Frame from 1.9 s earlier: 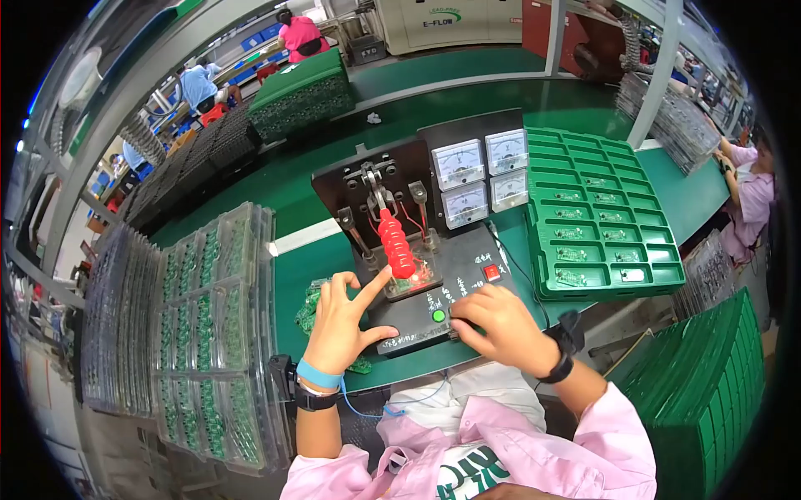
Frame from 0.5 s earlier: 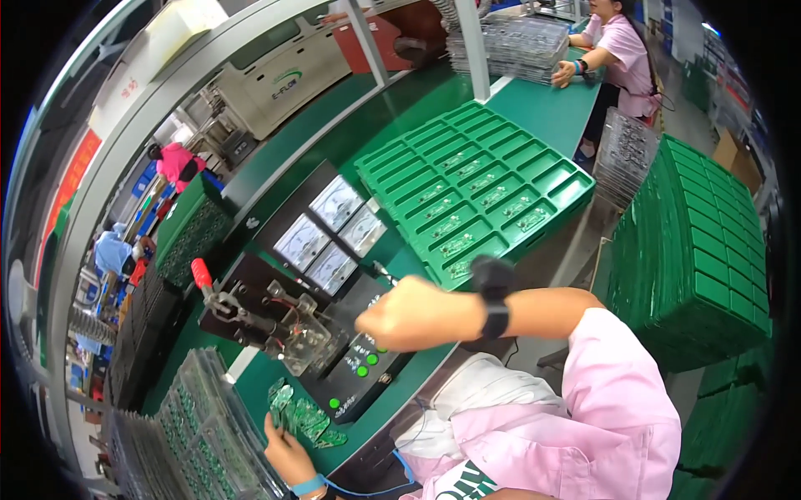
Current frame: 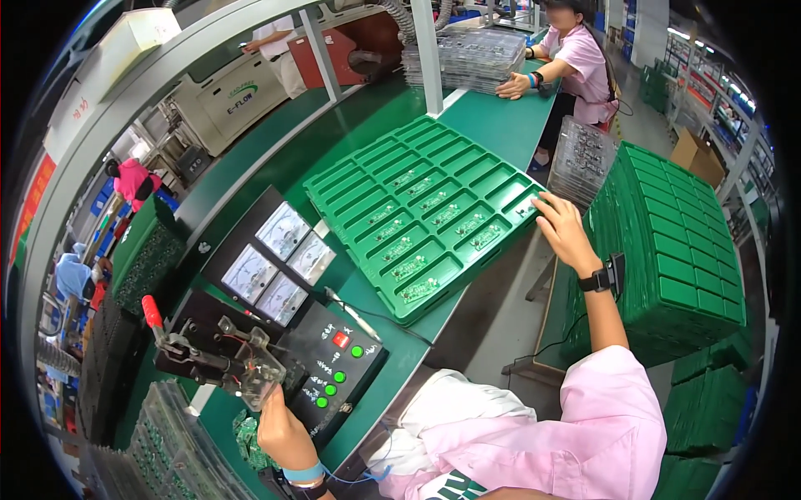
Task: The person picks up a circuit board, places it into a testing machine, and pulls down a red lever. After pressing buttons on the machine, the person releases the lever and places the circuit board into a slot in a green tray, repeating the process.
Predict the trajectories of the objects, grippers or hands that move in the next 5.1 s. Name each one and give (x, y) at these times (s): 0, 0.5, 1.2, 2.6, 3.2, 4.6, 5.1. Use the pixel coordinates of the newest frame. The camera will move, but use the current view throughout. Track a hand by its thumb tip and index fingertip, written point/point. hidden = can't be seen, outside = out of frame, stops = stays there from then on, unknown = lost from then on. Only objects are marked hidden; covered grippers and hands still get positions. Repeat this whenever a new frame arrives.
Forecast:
green circuit board: (269, 387) (284, 382) (274, 396) (274, 396) (274, 396) (504, 197) (508, 194)
left hand: (280, 408)/(270, 384) (308, 404)/(285, 383) (357, 427)/(310, 415) (352, 422)/(321, 413) (295, 446)/(283, 436) (299, 396)/(287, 376) (328, 399)/(289, 378)
right hand: (539, 221)/(538, 206) (416, 278)/(404, 245) (317, 432)/(275, 402) (306, 405)/(276, 386) (281, 401)/(260, 391) (502, 202)/(504, 198) (403, 266)/(396, 244)

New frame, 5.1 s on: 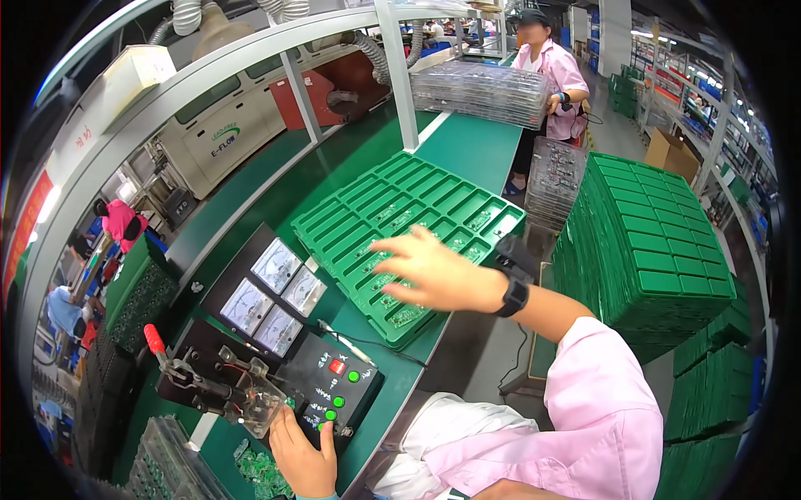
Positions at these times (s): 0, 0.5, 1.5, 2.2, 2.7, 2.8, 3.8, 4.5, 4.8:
red clamp lever: (154, 339) (134, 346) (230, 408) (230, 408) (136, 311) (156, 331) (155, 338) stops
green circuit board: (287, 405) (282, 405) (275, 420) (275, 420) (275, 420) (275, 420) (427, 225) (452, 215) (465, 210)
green circuit board: hidden hidden hidden hidden hidden hidden (250, 467) (286, 408) (286, 406)
left hand: (326, 427)/(287, 408) (352, 429)/(284, 408) (352, 455)/(324, 444) (351, 455)/(318, 447) (350, 452)/(319, 442) (348, 460)/(318, 449) (262, 479)/(256, 469) (310, 428)/(285, 409) (333, 424)/(286, 406)
right hand: (388, 293)/(380, 274) (142, 370)/(132, 335) (371, 428)/(338, 421) (302, 439)/(278, 412) (165, 378)/(128, 351) (172, 372)/(143, 342) (428, 230)/(424, 224) (443, 229)/(431, 229) (311, 332)/(286, 328)

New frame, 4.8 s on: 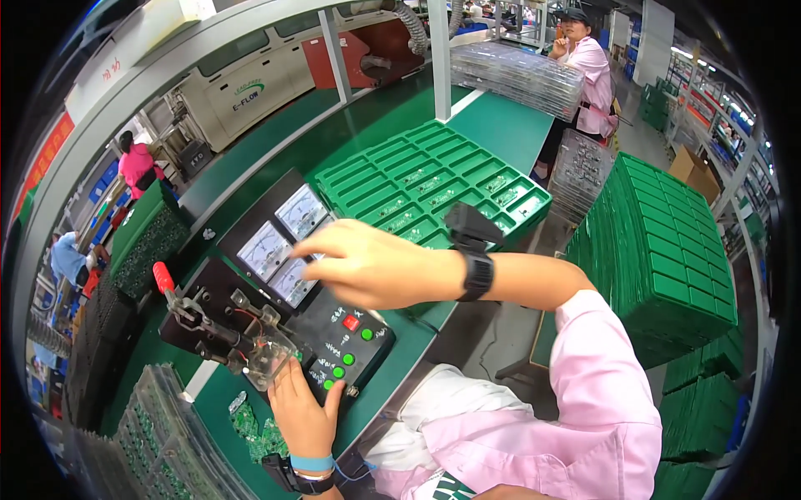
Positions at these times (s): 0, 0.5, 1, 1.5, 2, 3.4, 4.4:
red clamp lever: (163, 278) (162, 267) (236, 356) (236, 356) (236, 356) (236, 356) (156, 270)
green circuit board: (292, 360) (292, 363) (295, 367) (295, 367) (295, 367) (427, 175) (472, 161)
green circuit board: hidden hidden hidden hidden hidden (238, 407) (287, 363)
left hand: (337, 383)/(291, 360) (356, 400)/(306, 375) (351, 415)/(323, 400) (346, 418)/(327, 406) (349, 414)/(332, 402) (243, 425)/(238, 418) (354, 384)/(296, 355)
right hand: (333, 282)/(308, 274) (163, 288)/(159, 259) (371, 363)/(346, 356) (377, 403)/(349, 378) (309, 390)/(280, 365) (436, 179)/(433, 175) (155, 293)/(149, 257)

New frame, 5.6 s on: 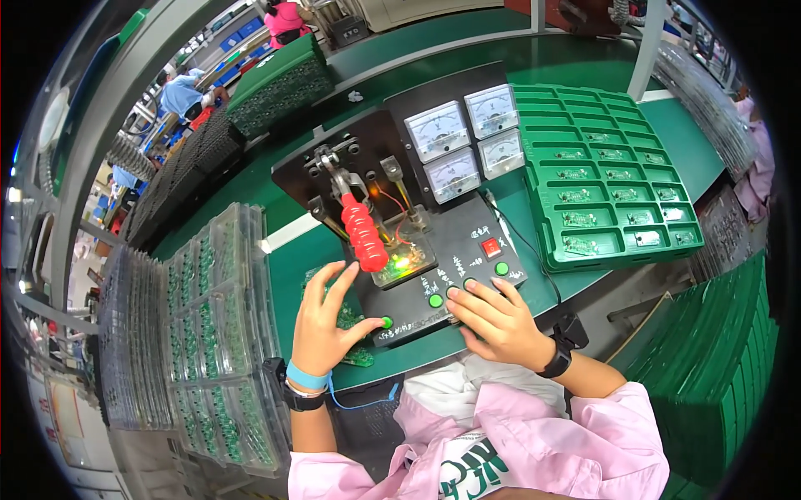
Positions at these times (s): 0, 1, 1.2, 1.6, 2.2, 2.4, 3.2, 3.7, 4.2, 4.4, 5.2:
red clamp lever: (363, 234) (363, 234) (363, 234) (363, 234) (363, 234) (363, 234) (312, 190) (381, 224) stops
green circuit board: (402, 264) (402, 264) (409, 262) (392, 278) (637, 145) (630, 140) (638, 142) (645, 144) stops
green circuit board: hidden hidden hidden (316, 270) (317, 280) (383, 271) (395, 266) (403, 262) stops
left hand: (383, 321)/(357, 267) (315, 297)/(305, 280) (320, 275)/(319, 261) (312, 277)/(310, 256) (314, 287)/(316, 271) (362, 293)/(372, 273) (413, 332)/(408, 305) (373, 306)/(361, 279) (391, 322)/(370, 256) (394, 323)/(374, 256) (318, 291)/(321, 279)
right hand: (468, 327)/(451, 304) (355, 214)/(331, 179) (425, 288)/(419, 281) (406, 297)/(411, 290) (632, 143)/(636, 141) (621, 144)/(630, 143) (306, 248)/(284, 152) (470, 328)/(456, 304) (465, 328)/(452, 302) (436, 317)/(415, 288) (425, 271)/(415, 259)

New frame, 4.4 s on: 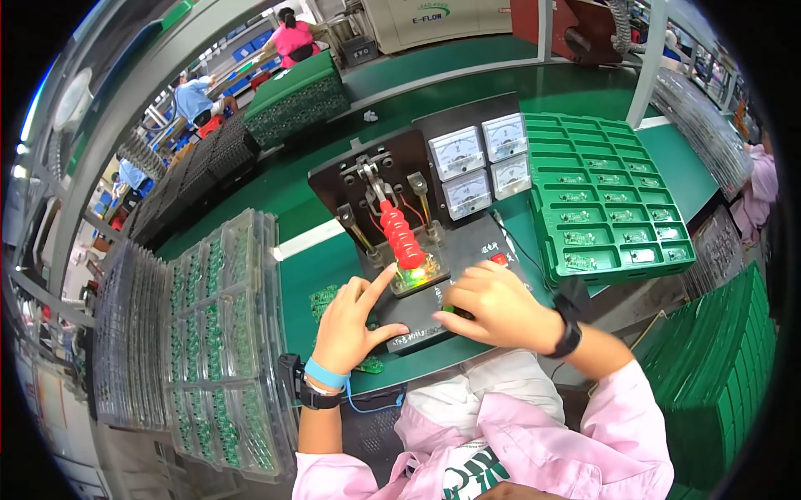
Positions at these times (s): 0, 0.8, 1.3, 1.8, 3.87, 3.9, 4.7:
red clamp lever: (400, 237) (400, 237) (400, 237) (400, 237) (400, 237) (400, 237) (362, 167)
green circuit board: (417, 274) (420, 275) (608, 206) (652, 201) stops
green circuit board: hidden (339, 293) (344, 296) (425, 261) (416, 275) (416, 275) hidden
left hand: (405, 331)/(390, 265) (327, 299)/(331, 288) (331, 304)/(338, 285) (408, 292)/(419, 265) (387, 324)/(369, 290) (388, 324)/(370, 286) (400, 321)/(387, 272)
right hand: (448, 325)/(430, 295) (437, 282)/(428, 270) (606, 216)/(608, 208) (642, 207)/(644, 202) (469, 337)/(457, 315) (468, 337)/(457, 315) (382, 254)/(354, 226)

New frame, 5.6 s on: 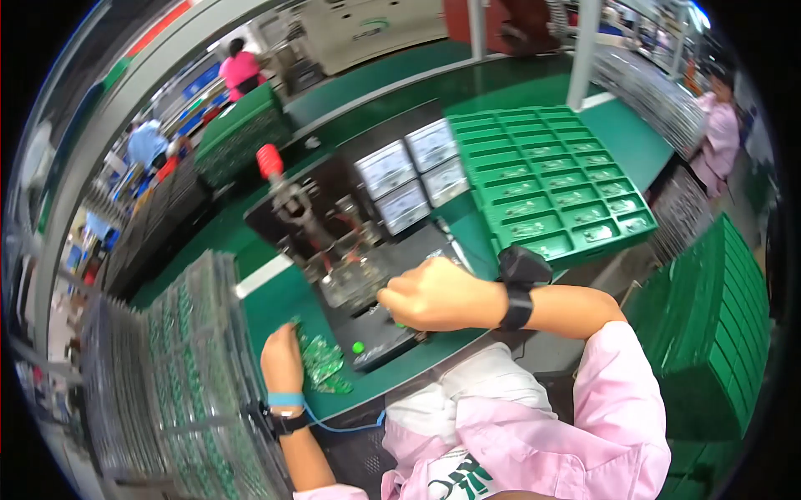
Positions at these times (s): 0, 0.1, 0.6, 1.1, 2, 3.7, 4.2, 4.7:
green circuit board: (379, 297) (459, 245) (566, 145) (566, 147) stops
green circuit board: (297, 329) (292, 326) (367, 284) (373, 286) (364, 292) stops
left hand: (295, 333)/(295, 328) (287, 332)/(288, 324) (365, 311)/(366, 288) (392, 323)/(376, 286) (399, 355)/(378, 327) (385, 362)/(374, 333) unknown
right hand: (412, 295)/(409, 288) (456, 240)/(455, 233) (558, 148)/(565, 143) (473, 129)/(475, 106) (262, 176)/(269, 152) stops

